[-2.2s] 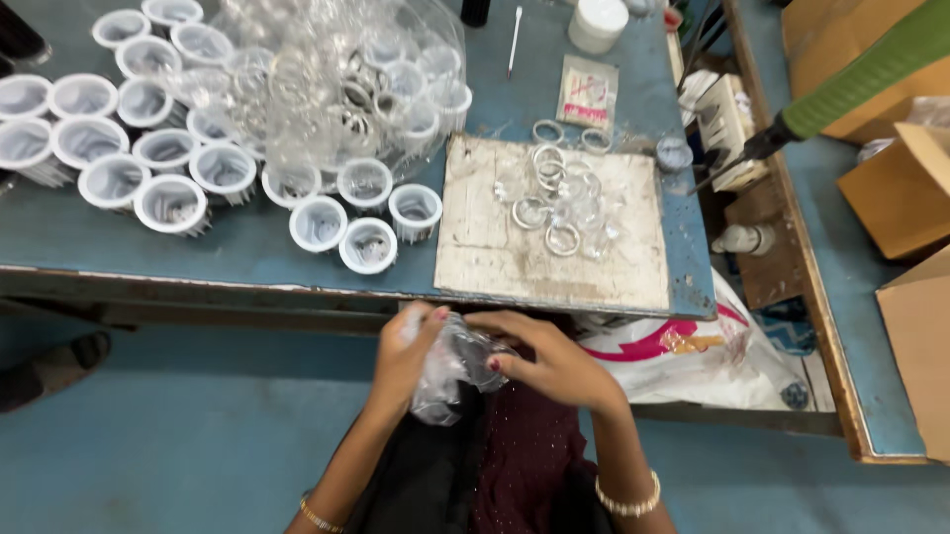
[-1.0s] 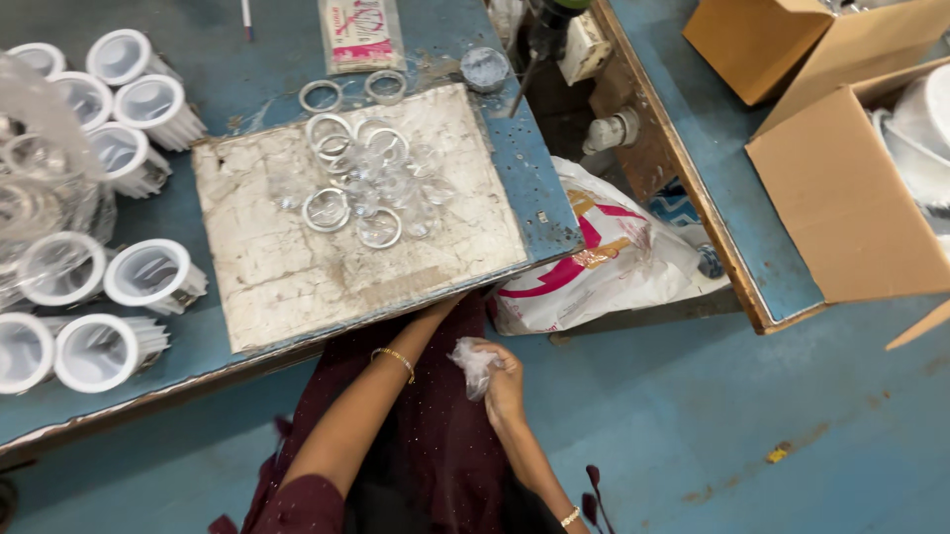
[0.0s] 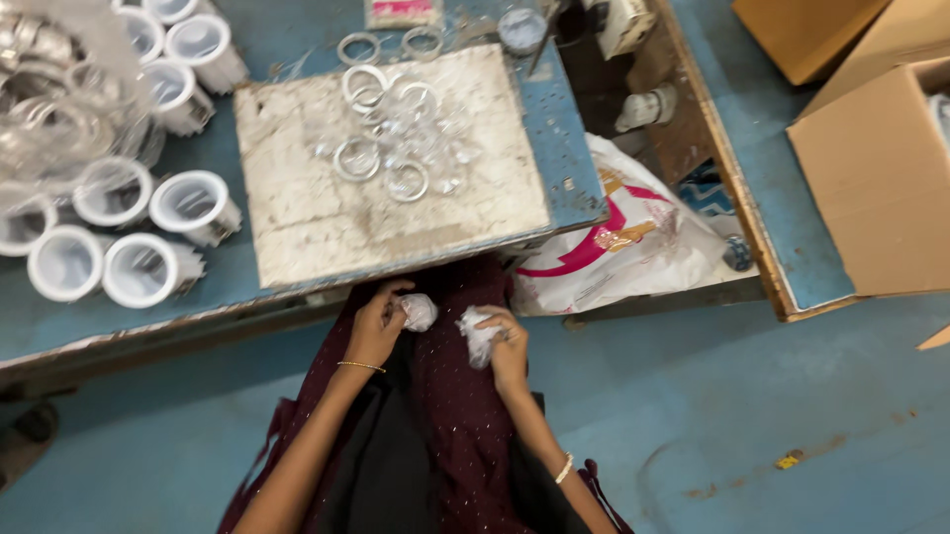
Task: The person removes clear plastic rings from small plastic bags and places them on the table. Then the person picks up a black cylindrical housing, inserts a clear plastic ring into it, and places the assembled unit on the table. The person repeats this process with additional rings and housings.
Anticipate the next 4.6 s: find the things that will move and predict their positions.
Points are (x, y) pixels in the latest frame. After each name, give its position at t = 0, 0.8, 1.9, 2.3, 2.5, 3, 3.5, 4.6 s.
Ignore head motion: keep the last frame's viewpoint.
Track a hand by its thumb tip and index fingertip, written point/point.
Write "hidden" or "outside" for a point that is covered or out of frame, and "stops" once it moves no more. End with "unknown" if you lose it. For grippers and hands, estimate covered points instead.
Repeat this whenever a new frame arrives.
crumpled clear plastic bag: (478, 334) (461, 337) (437, 343) (428, 337) (434, 345) (440, 344) (414, 334) (417, 366)
small wad of plastic bag: (417, 311) (413, 333) (405, 331) (403, 319) (403, 323) (402, 331) hidden hidden
left hand: (404, 305)/(409, 290) (403, 325)/(406, 316) (407, 337)/(414, 324) (409, 327)/(416, 317) (413, 335)/(420, 324) (419, 341)/(418, 334) (401, 325)/(403, 320) (407, 340)/(408, 335)
right hand: (493, 343)/(477, 329) (468, 341)/(464, 324) (428, 354)/(427, 330) (427, 345)/(428, 329) (431, 341)/(436, 335) (441, 326)/(440, 325) (413, 346)/(412, 318) (411, 337)/(417, 329)

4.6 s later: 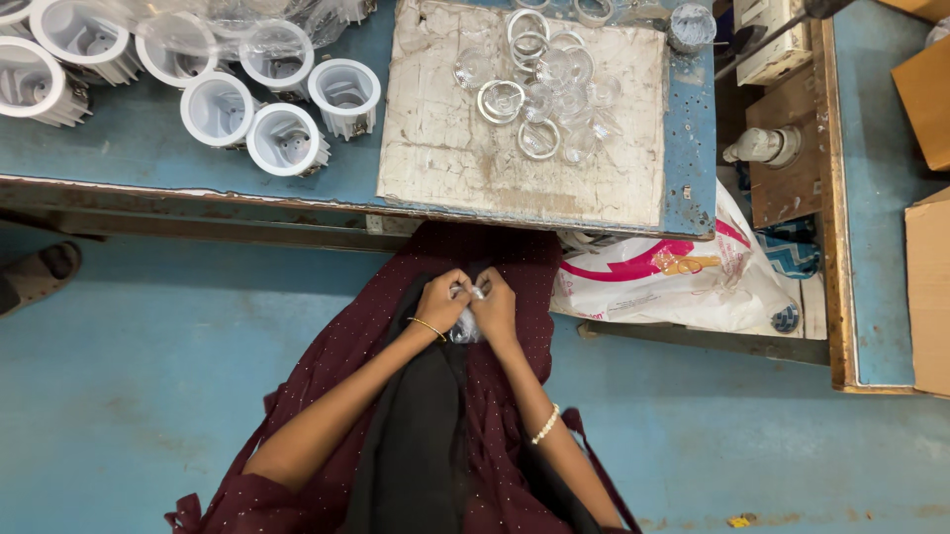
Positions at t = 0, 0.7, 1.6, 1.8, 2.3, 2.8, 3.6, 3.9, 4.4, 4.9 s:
crumpled clear plastic bag: (466, 319) (468, 332) (454, 346) (463, 340) (464, 327) (462, 310) (456, 312) (457, 308) (464, 299) (472, 307)
left hand: (464, 292)/(467, 288) (462, 289)/(464, 284) (457, 300)/(457, 288) (459, 316)/(463, 291) (457, 299)/(456, 283) (461, 288)/(459, 283) (456, 303)/(460, 285) (458, 307)/(459, 283) (459, 304)/(454, 287) (468, 305)/(458, 302)
right hand: (468, 291)/(476, 284) (474, 316)/(473, 304) (463, 296)/(472, 300) (466, 297)/(478, 300) (472, 329)/(479, 311) (461, 314)/(471, 292) (458, 295)/(464, 284) (460, 289)/(464, 289) (477, 298)/(478, 284) (476, 307)/(471, 316)

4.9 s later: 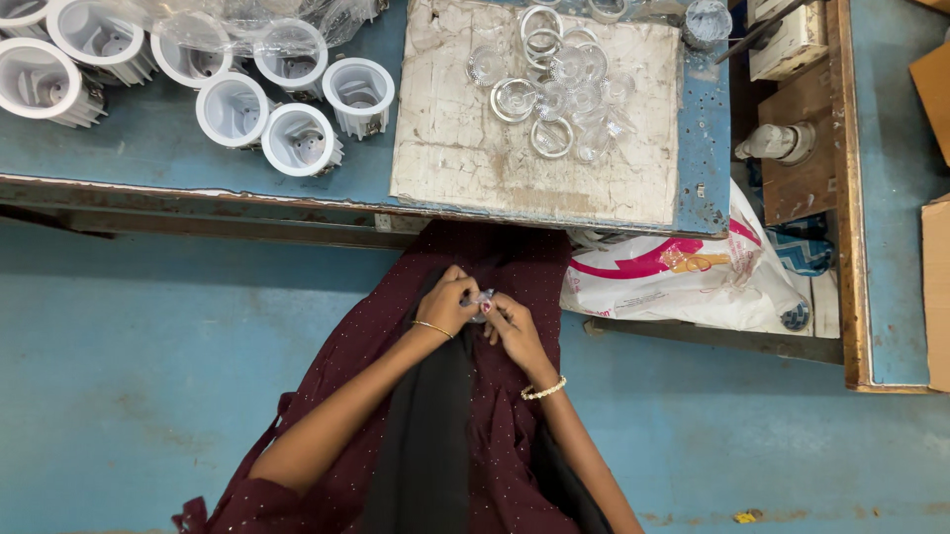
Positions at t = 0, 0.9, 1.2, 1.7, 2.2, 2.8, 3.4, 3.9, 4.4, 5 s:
crumpled clear plastic bag: (482, 306) (490, 289) (494, 283) (515, 270) hidden hidden hidden hidden hidden hidden
black cylindrical housing with orange cap: hidden hidden hidden hidden outside outside outside outside (542, 63) (426, 187)
left hand: (479, 304)/(469, 301) (484, 290)/(470, 266) (489, 279)/(484, 276) (515, 282)/(503, 277) (499, 306)/(491, 304) (434, 225)/(436, 224) (460, 166)/(453, 181) (465, 135)/(464, 142) (452, 165)/(426, 69) (441, 198)/(427, 158)
right hand: (487, 306)/(481, 315) (493, 300)/(490, 311) (492, 297)/(492, 299) (505, 277)/(521, 248) (584, 225)/(593, 216) (563, 166)/(579, 142) (557, 171)/(536, 144) outside (560, 28)/(533, 24) (483, 100)/(488, 69)

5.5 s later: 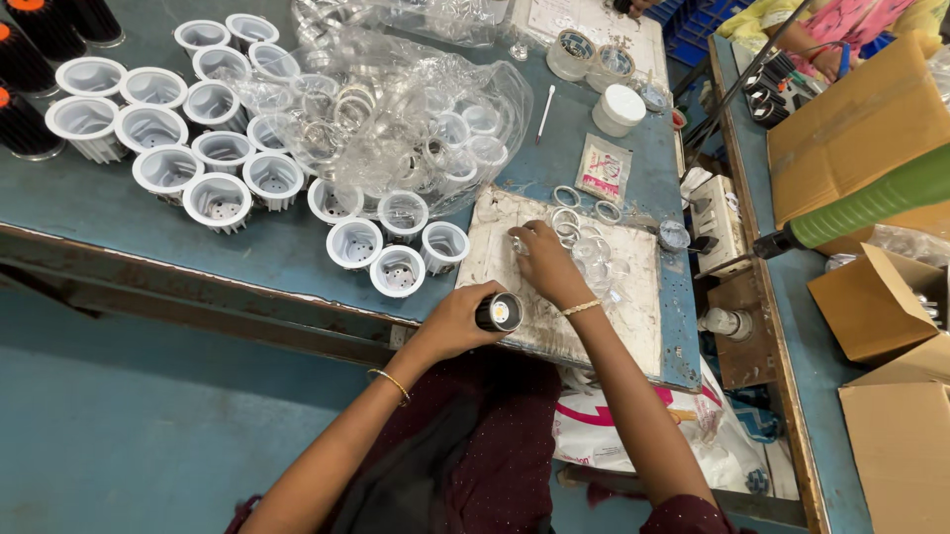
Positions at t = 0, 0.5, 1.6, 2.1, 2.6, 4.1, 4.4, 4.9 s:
clear plastic lens: (520, 243) (540, 265) (500, 308) (499, 306) (495, 306) stops
right hand: (521, 258)/(511, 231) (549, 278)/(535, 247) (495, 332)/(488, 290) (484, 323)/(503, 290) (477, 323)/(496, 287) (479, 325)/(488, 281) stops

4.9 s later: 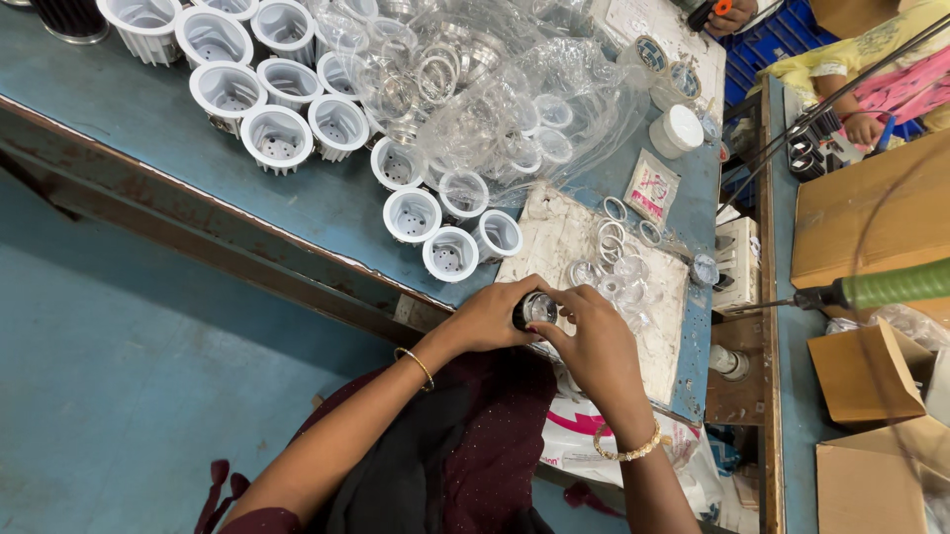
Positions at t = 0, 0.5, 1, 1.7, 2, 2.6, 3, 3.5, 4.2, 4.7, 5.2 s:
silvery ring: hidden hidden hidden hidden hidden hidden hidden hidden hidden (623, 238) (601, 248)
right hand: (534, 328)/(548, 293) (531, 329)/(543, 290) (529, 330)/(542, 294) (533, 332)/(542, 292) (527, 330)/(540, 292) (525, 331)/(539, 292) (530, 330)/(539, 294) (530, 329)/(543, 293) (498, 116)/(504, 71) (609, 221)/(638, 218) (585, 272)/(592, 233)

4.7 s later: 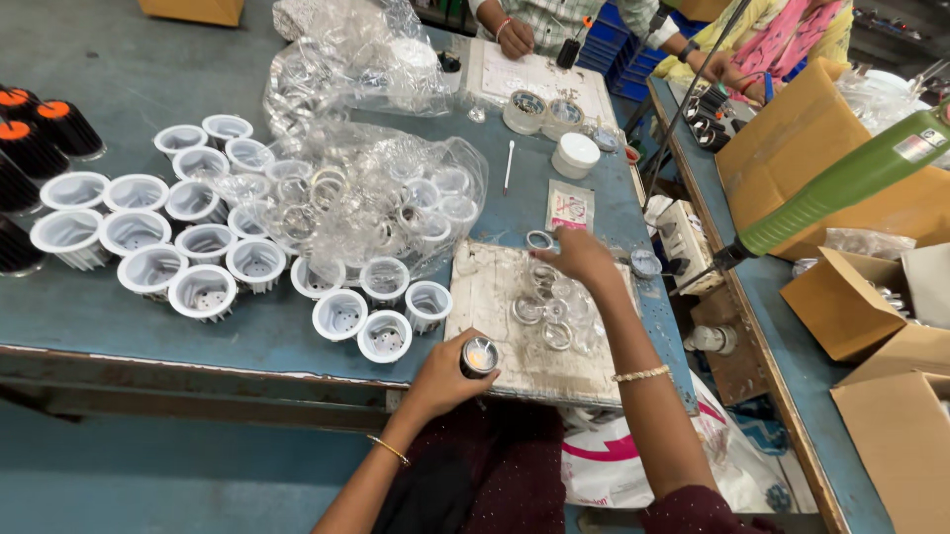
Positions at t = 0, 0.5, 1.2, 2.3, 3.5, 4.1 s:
silvery ring: (546, 264) (517, 283) (488, 351) (484, 348) (496, 269) (496, 269)
silvery ring: hidden hidden hidden hidden (529, 307) (520, 288)
right hand: (527, 254)/(554, 242) (509, 309)/(505, 273) (491, 383)/(471, 335) (480, 373)/(481, 335) (532, 330)/(514, 296) (513, 313)/(519, 278)

